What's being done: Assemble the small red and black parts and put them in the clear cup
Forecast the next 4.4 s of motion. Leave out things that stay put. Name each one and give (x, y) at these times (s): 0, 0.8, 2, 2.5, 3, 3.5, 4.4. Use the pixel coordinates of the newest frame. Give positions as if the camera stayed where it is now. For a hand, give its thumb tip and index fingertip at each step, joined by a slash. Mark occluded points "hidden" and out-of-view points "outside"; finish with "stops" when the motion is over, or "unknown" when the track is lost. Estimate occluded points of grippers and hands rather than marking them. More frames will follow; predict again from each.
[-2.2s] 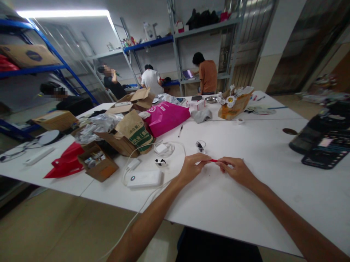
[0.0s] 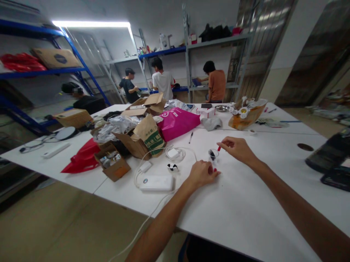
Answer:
red pen-like piece: (220, 148) (214, 152) stops
red pen-like piece: (215, 170) (213, 172) (227, 170) (226, 171) (229, 171) (230, 173) (233, 174)
small pen part: hidden (257, 174) (235, 171) (237, 172) (237, 173) (239, 174) hidden
left hand: (220, 173)/(212, 174) (215, 175)/(212, 173) (230, 173)/(229, 170) (229, 174)/(230, 172) (230, 174)/(232, 172) (233, 175)/(233, 174) (228, 176)/(234, 174)
right hand: (217, 143)/(221, 146) (256, 173)/(256, 168) (235, 175)/(233, 172) (235, 175)/(234, 174) (235, 172)/(234, 179) (235, 175)/(236, 178) (237, 174)/(243, 184)

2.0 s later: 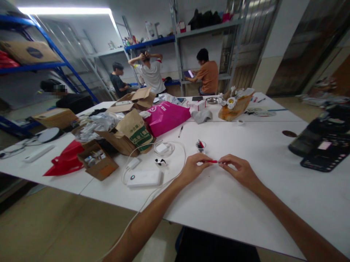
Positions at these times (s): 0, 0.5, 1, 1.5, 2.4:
right hand: (220, 166)/(219, 163) (220, 166)/(219, 165) (220, 163)/(220, 169) (220, 165)/(222, 168) (221, 164)/(228, 173)

